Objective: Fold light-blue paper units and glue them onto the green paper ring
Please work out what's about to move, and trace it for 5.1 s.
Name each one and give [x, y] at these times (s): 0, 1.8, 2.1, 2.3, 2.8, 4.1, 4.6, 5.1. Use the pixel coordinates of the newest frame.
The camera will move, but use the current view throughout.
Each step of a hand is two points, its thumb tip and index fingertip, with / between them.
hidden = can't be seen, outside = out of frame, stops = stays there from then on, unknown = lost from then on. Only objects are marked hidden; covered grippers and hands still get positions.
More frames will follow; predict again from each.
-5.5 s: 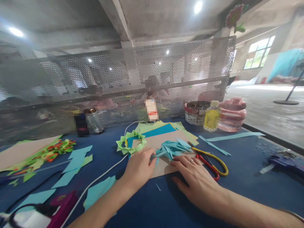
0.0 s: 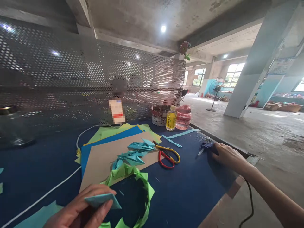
light-blue folded paper unit: hidden [96, 182] [98, 182] [99, 182] [99, 183] [91, 181] [90, 182] [89, 187]
dark blue hot glue gun: [209, 146] [127, 192] [129, 191] [131, 190] [135, 190] hidden hidden [180, 146]
right hand: [210, 152]/[212, 148] [137, 195]/[139, 193] [138, 199]/[140, 193] [139, 199]/[142, 193] [139, 197]/[144, 194] unknown

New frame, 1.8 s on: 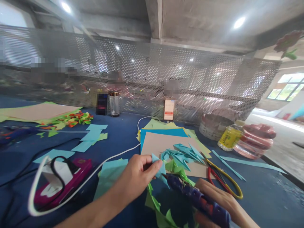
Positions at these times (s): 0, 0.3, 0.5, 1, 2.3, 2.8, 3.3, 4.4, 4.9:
light-blue folded paper unit: [160, 168] [160, 168] [160, 169] [160, 169] [157, 165] [157, 165] [156, 169] [170, 189] [174, 198]
dark blue hot glue gun: [199, 199] [199, 200] [200, 200] [201, 202] hidden hidden [252, 184] [291, 207] [291, 207]
left hand: [163, 160]/[153, 177] [163, 161]/[151, 175] [163, 162]/[158, 178] [164, 162]/[156, 179] [162, 158]/[158, 174] [161, 157]/[155, 174] [160, 161]/[155, 177] [175, 184]/[176, 196] unknown

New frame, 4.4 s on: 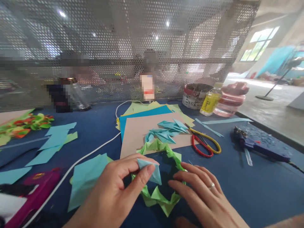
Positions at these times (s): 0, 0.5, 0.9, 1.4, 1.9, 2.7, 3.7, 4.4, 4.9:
green folded paper ring: [159, 176] [162, 175] [165, 175] [167, 174] [170, 176] [171, 178] [170, 179] stops
light-blue folded paper unit: [151, 171] [157, 177] [162, 182] [168, 188] [170, 186] [172, 189] [171, 194] [171, 194] [172, 201]

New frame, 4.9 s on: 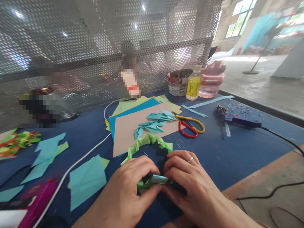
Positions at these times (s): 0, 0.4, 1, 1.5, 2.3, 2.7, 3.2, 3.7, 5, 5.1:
green folded paper ring: [149, 161] [149, 160] [149, 160] [148, 160] [146, 159] [145, 160] [147, 159] [150, 161] [135, 149] [134, 149]
light-blue folded paper unit: [159, 179] [159, 179] [159, 182] [160, 184] [159, 185] [158, 184] [155, 184] [148, 187] [124, 165] [123, 166]
left hand: [157, 180]/[159, 182] [159, 177]/[159, 189] [157, 182]/[158, 184] [154, 180]/[159, 188] [153, 180]/[158, 189] [152, 179]/[156, 192] [151, 183]/[154, 193] [139, 182]/[147, 190] [110, 160]/[126, 153] [113, 158]/[126, 153]
right hand: [162, 181]/[164, 184] [161, 182]/[163, 183] [162, 182]/[162, 188] [162, 182]/[162, 185] [160, 184]/[158, 188] [158, 183]/[156, 190] [155, 198]/[153, 186] [184, 171]/[177, 155] [164, 130]/[165, 124] [168, 127]/[169, 122]

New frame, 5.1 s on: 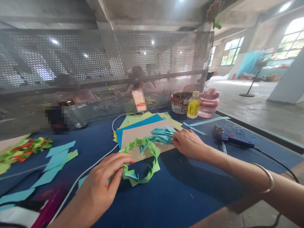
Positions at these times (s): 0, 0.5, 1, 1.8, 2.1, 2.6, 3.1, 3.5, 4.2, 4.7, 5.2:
green folded paper ring: [140, 160] [133, 173] stops
light-blue folded paper unit: [131, 175] [135, 179] [139, 183] stops
light-blue folded paper unit: [171, 136] [166, 162] [154, 147] [145, 137] [142, 136] [145, 139] [145, 139] [142, 137] stops
dark blue hot glue gun: [232, 139] [232, 139] [232, 139] [186, 132] [174, 137] [174, 144] [175, 145] [176, 145] [177, 145] [180, 149] [231, 128]
left hand: [124, 166]/[134, 163] [170, 171]/[175, 159] [159, 151]/[160, 142] [146, 134]/[148, 137] [142, 128]/[144, 134] [145, 132]/[145, 139] [145, 132]/[147, 138] [143, 131]/[146, 137] [141, 129]/[141, 137] [140, 127]/[143, 133] [142, 129]/[144, 134]
right hand: [170, 142]/[171, 137] [171, 170]/[176, 174] [232, 139]/[226, 136] [187, 140]/[186, 142] [173, 145]/[174, 147] [174, 151]/[169, 145] [176, 154]/[173, 141] [177, 154]/[174, 146] [177, 155]/[178, 152] [182, 155]/[176, 145] [240, 134]/[231, 128]

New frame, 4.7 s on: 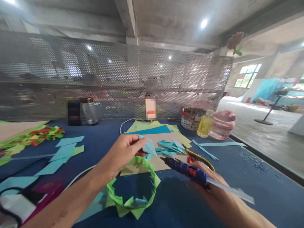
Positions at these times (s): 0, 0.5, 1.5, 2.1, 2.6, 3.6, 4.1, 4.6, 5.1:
green folded paper ring: [133, 186] [133, 186] [133, 186] [138, 182] [135, 213] hidden hidden [140, 218] [138, 220]
light-blue folded paper unit: [140, 202] [140, 202] [140, 202] [135, 191] outside hidden hidden hidden hidden
light-blue folded paper unit: [148, 146] [150, 148] [153, 153] [135, 160] [142, 182] hidden hidden outside outside
dark blue hot glue gun: [188, 170] [248, 159] [256, 175] stops
left hand: [152, 139]/[153, 145] [155, 141]/[154, 147] [158, 147]/[159, 152] [139, 156]/[140, 159] [143, 180]/[149, 181] unknown
right hand: [191, 179]/[184, 166] [261, 170]/[249, 159] unknown

